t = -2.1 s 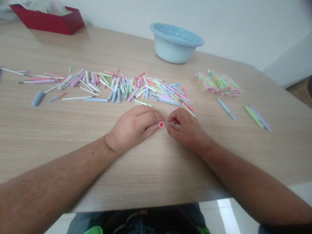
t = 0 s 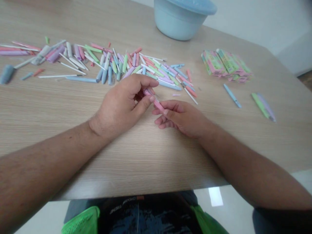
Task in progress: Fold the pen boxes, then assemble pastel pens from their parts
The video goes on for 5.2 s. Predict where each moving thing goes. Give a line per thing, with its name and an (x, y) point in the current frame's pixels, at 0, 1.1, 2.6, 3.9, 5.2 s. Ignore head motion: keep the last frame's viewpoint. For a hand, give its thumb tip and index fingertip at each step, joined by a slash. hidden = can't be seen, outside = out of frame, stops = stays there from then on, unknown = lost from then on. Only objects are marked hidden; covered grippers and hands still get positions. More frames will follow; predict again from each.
pink pen barrel: (155, 101) (156, 109) (159, 116) (160, 116) (108, 73)
small purple pen rod: (176, 95) hidden hidden (193, 86) hidden
left hand: (149, 96)/(156, 87) (149, 104)/(155, 107) (154, 117)/(151, 118) (154, 119)/(155, 119) (107, 84)/(110, 82)
right hand: (159, 113)/(155, 110) (171, 101)/(168, 96) (176, 99)/(176, 101) (194, 89)/(192, 87) (191, 92)/(190, 91)

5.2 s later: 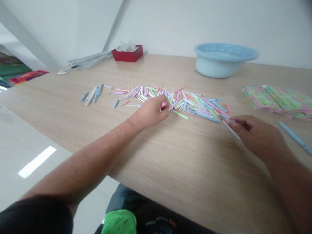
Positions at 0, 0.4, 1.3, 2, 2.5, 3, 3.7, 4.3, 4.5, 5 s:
pink pen barrel: (164, 105) (131, 104) (129, 109) (129, 106) (126, 107) (148, 110) (186, 125) (184, 122) (186, 123) (187, 124)
small purple pen rod: hidden hidden (214, 134) hidden hidden hidden hidden (208, 134) stops
small metal spring: hidden hidden (142, 143) (148, 141) hidden hidden (196, 131) (191, 128) (194, 130) (197, 132)
left hand: (162, 111)/(164, 110) (132, 108)/(131, 108) (129, 112)/(129, 113) (129, 110)/(131, 110) (129, 112)/(128, 113) (155, 116)/(152, 119) (204, 137)/(197, 135) (199, 134)/(195, 129) (199, 134)/(195, 130) (201, 135)/(197, 131)
right hand: (231, 124)/(230, 122) (231, 124)/(228, 120) (211, 137)/(206, 138) (146, 142)/(148, 142) (204, 117)/(204, 119) (213, 121)/(203, 119) (210, 127)/(205, 129) (206, 133)/(209, 132) (205, 136)/(208, 133) (205, 136)/(208, 132)

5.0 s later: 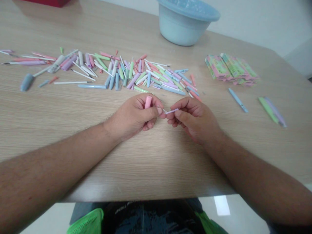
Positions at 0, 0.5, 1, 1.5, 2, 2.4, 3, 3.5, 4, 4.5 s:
pink pen barrel: (148, 103) (148, 104) (150, 106) (153, 109) (154, 112) (154, 113) (155, 113) (155, 113) (153, 114) (150, 114)
small purple pen rod: (172, 112) (173, 109) (171, 109) (169, 111) (168, 112) (168, 113) (169, 113) (168, 113) stops
left hand: (166, 114)/(161, 110) (164, 114)/(161, 113) (165, 112)/(162, 114) (167, 114)/(164, 115) (167, 114)/(163, 119) (166, 115)/(163, 119) (166, 116)/(161, 122) (166, 116)/(159, 122) (165, 117)/(157, 123) (163, 115)/(157, 119)
right hand: (170, 114)/(173, 109) (173, 110)/(175, 107) (171, 111)/(174, 108) (168, 113)/(168, 109) (168, 114)/(167, 111) (166, 114)/(166, 111) (167, 115)/(167, 113) (166, 115)/(166, 113) (167, 117)/(164, 116) (166, 117)/(162, 115)

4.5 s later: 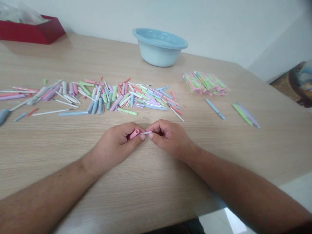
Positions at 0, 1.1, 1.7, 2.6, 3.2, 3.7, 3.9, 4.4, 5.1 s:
pink pen barrel: (134, 134) (132, 128) (133, 129) (133, 129) (134, 129) (132, 127) (133, 128) stops
small purple pen rod: (146, 133) (163, 116) stops
small pink pen rod: hidden hidden hidden hidden hidden (159, 122) (154, 125) (153, 127) (153, 128)
left hand: (146, 134)/(143, 138) (143, 129)/(140, 132) (144, 130)/(140, 134) (144, 130)/(140, 134) (144, 130)/(139, 136) (143, 128)/(141, 131) (142, 129)/(142, 132) (144, 129)/(143, 132) (144, 130)/(143, 135)
right hand: (149, 135)/(146, 134) (167, 116)/(164, 114) (181, 105)/(175, 103) (184, 105)/(183, 106) (185, 105)/(185, 106) (161, 124)/(163, 122) (158, 127)/(160, 126) (159, 129)/(158, 129) (158, 131)/(157, 131)

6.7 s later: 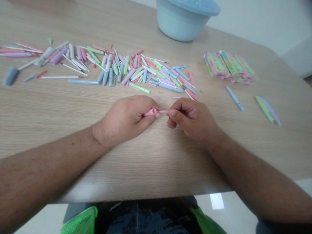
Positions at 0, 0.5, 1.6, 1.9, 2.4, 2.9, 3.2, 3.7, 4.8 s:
small pink pen rod: (164, 112) (164, 113) (168, 117) (164, 113) (165, 112) (164, 112) (164, 112) (165, 110) (165, 109)
left hand: (156, 113)/(157, 114) (154, 113)/(155, 115) (158, 117)/(156, 120) (161, 114)/(155, 117) (160, 112)/(156, 117) (160, 112)/(153, 119) (159, 112)/(152, 121) (163, 111)/(159, 115) (162, 111)/(162, 112)
right hand: (164, 112)/(170, 120) (164, 113)/(170, 122) (160, 123)/(166, 124) (164, 113)/(163, 122) (163, 115)/(166, 119) (162, 114)/(164, 117) (162, 114)/(163, 117) (164, 113)/(164, 111) (164, 112)/(163, 112)

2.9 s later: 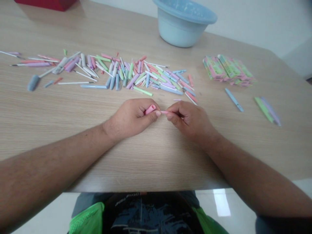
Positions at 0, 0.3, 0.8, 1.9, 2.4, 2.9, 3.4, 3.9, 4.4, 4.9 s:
left hand: (162, 112)/(155, 119) (161, 113)/(154, 121) (164, 112)/(161, 115) (163, 112)/(163, 113) (161, 112)/(163, 113) (161, 112)/(162, 115) (159, 114)/(163, 113) (159, 111)/(164, 112) (159, 112)/(162, 112) (156, 111)/(160, 113)

